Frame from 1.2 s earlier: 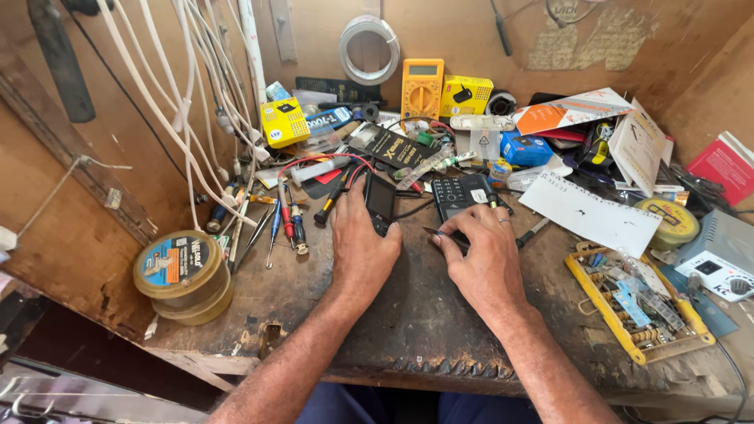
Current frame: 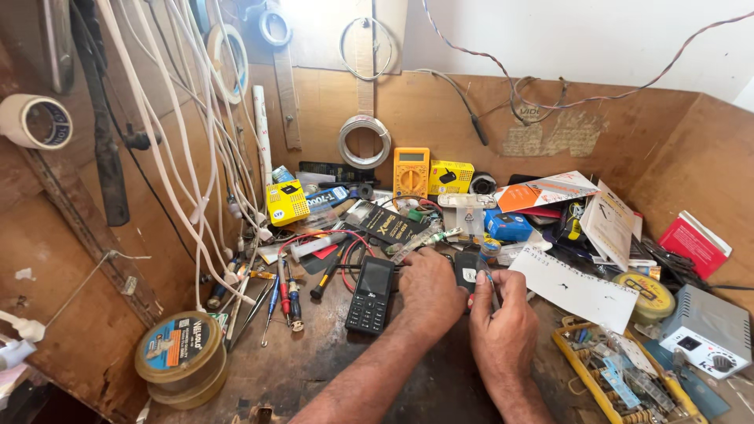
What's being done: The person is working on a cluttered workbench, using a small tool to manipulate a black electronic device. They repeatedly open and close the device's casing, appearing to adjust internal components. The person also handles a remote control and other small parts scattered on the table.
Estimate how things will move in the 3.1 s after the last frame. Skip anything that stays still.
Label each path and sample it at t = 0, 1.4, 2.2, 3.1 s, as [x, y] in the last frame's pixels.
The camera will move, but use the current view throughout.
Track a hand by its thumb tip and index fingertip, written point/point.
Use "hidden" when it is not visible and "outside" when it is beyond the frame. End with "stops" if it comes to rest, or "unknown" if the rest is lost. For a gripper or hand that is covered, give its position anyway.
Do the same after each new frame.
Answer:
black remote-like keypad phone: [467, 274] [434, 263] [433, 282] hidden
small blue-handled tool: [489, 283] [486, 289] [450, 303] [453, 294]
left hand: [468, 293]/[427, 258] [429, 269]/[419, 258] [403, 296]/[376, 272] [436, 325]/[428, 274]
right hand: [480, 277]/[494, 279] [470, 278]/[479, 278] [436, 293]/[448, 289] [448, 291]/[463, 278]

